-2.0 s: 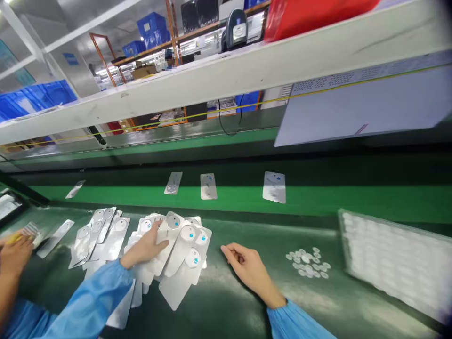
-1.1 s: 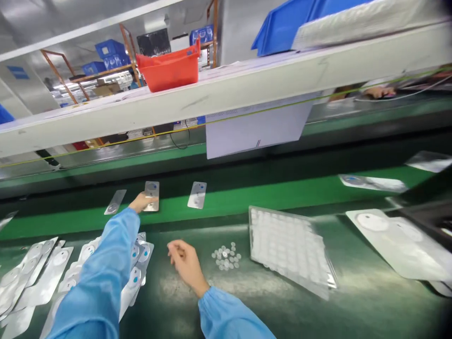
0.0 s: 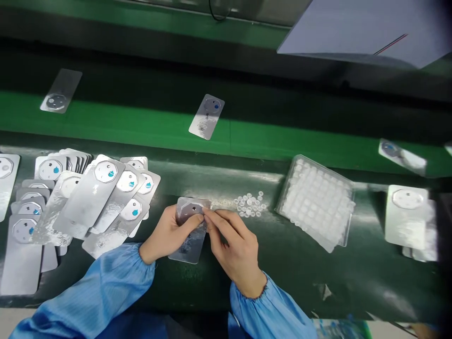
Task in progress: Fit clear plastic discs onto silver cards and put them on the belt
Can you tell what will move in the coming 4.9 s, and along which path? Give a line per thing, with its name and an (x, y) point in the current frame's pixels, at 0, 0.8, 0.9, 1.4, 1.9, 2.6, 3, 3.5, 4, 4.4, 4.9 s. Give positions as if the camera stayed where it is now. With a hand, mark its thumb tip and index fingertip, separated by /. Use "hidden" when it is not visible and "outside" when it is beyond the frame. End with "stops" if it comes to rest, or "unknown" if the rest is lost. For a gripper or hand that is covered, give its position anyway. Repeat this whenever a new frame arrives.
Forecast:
silver card: (189, 231) (184, 237) (185, 235) (198, 238) (195, 239) (192, 241) (190, 243) (192, 248) (190, 246) (191, 250) (193, 223)
small clear plastic disc: hidden hidden hidden hidden (247, 211) (211, 227) (209, 229) (208, 230) (202, 223) (201, 224) hidden
left hand: (206, 216)/(207, 216) (187, 200)/(199, 199) (186, 198)/(198, 194) (193, 200)/(195, 191) unknown
right hand: (210, 220)/(201, 209) (206, 222)/(200, 223) (253, 237)/(252, 239) (288, 250)/(279, 242) (246, 209)/(243, 211) (213, 225)/(212, 235) (210, 227)/(209, 240) (209, 230)/(208, 238) (205, 223)/(204, 229) (200, 225)/(215, 237) (239, 220)/(227, 230)

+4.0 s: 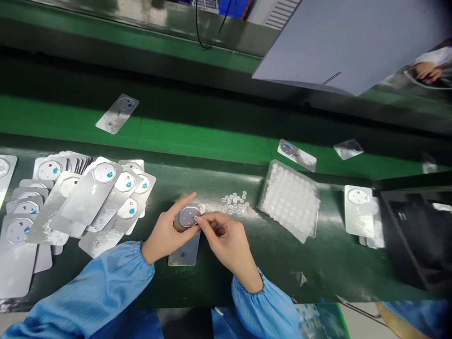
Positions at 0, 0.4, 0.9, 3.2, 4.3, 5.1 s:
silver card: (185, 235) (186, 239) (190, 218) (123, 118) stops
silver card: (117, 113) (117, 113) (117, 113) hidden (190, 240) (192, 238)
left hand: (200, 226)/(195, 194) (199, 224)/(184, 187) (203, 194)/(193, 183) unknown
right hand: (198, 218)/(197, 225) (194, 219)/(207, 231) (227, 214)/(217, 225) (205, 213)/(196, 209) (202, 222)/(195, 214) (303, 272)/(299, 268)

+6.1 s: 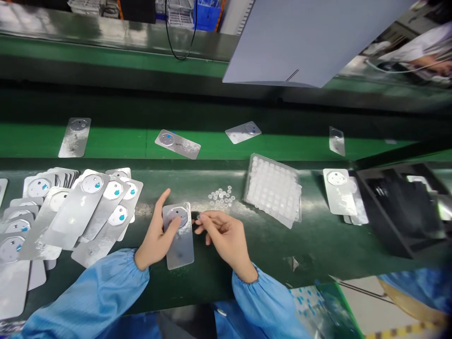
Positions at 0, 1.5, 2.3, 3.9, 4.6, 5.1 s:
silver card: (179, 235) (173, 240) (172, 241) (107, 109) stops
silver card: (177, 144) (177, 144) (177, 144) (155, 192) (176, 236) (177, 238)
small clear plastic disc: (197, 220) (190, 225) (185, 224) hidden hidden hidden
left hand: (179, 216)/(167, 192) (190, 228)/(193, 223) (185, 231)/(170, 191) (159, 172)/(152, 157) (187, 217)/(186, 219) (175, 213)/(175, 214)
right hand: (201, 214)/(199, 218) (188, 226)/(190, 233) (185, 223)/(186, 231) (193, 221)/(184, 207) (193, 223)/(181, 212) (190, 220)/(184, 221)

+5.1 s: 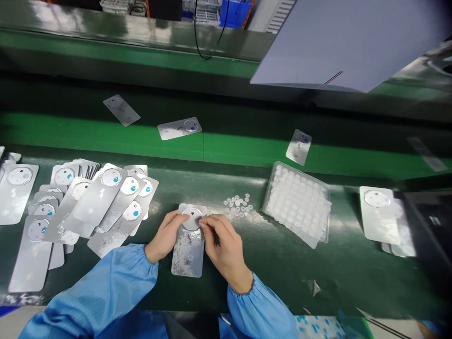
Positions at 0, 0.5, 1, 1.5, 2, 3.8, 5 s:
silver card: (189, 240) (189, 239) (222, 244) (229, 245) (227, 243) hidden (417, 221)
silver card: (179, 128) (179, 128) (179, 128) hidden hidden (106, 125) (193, 236)
left hand: (188, 214)/(188, 215) (194, 213)/(202, 214) (243, 227)/(232, 223) (265, 237)/(241, 224) (263, 236)/(241, 224) (113, 119)/(108, 116) (204, 216)/(204, 222)
right hand: (205, 223)/(197, 224) (351, 324)/(357, 331) (284, 256)/(277, 250) outside (322, 326)/(324, 328) (277, 212)/(288, 189) (216, 229)/(207, 228)

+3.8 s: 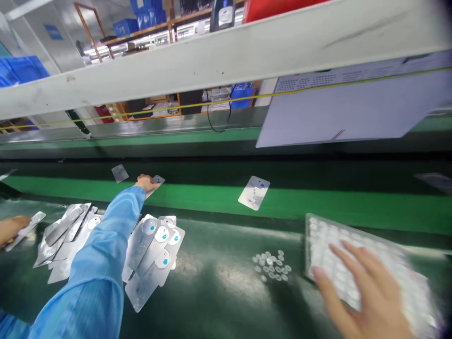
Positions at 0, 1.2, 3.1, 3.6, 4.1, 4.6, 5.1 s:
silver card: (153, 186) (219, 295) (209, 288) (372, 286) outside stops
silver card: (254, 192) (254, 192) (254, 192) (254, 192) (191, 184) (225, 264) (211, 273)
left hand: (158, 180)/(154, 177) (230, 270)/(232, 280) (233, 265)/(227, 261) (262, 262)/(253, 233) (190, 185)/(185, 179) (226, 254)/(225, 249) (222, 255)/(219, 247)
right hand: (308, 274)/(315, 248) (244, 288)/(236, 287) outside (402, 331)/(427, 298) unknown

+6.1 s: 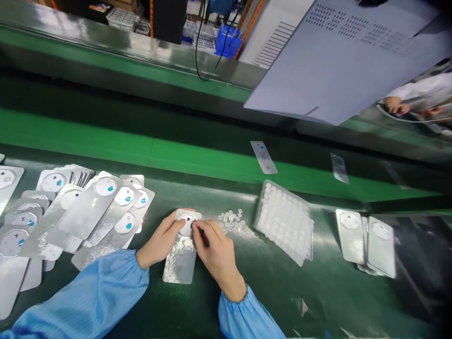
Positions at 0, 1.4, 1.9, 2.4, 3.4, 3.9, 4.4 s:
silver card: (182, 247) (180, 248) (183, 246) (189, 246) (192, 240) (192, 256) (191, 255)
small clear plastic disc: hidden hidden hidden hidden (216, 297) (207, 249) (206, 245)
left hand: (186, 219)/(193, 213) (185, 219)/(194, 212) (186, 215)/(191, 206) (189, 215)/(188, 205) (194, 233)/(188, 199) (204, 251)/(209, 245) (205, 252)/(206, 232)
right hand: (196, 227)/(192, 226) (198, 228)/(193, 229) (282, 262)/(278, 262) (260, 271)/(252, 260) (217, 290)/(212, 302) (206, 248)/(206, 261) (207, 245)/(205, 253)

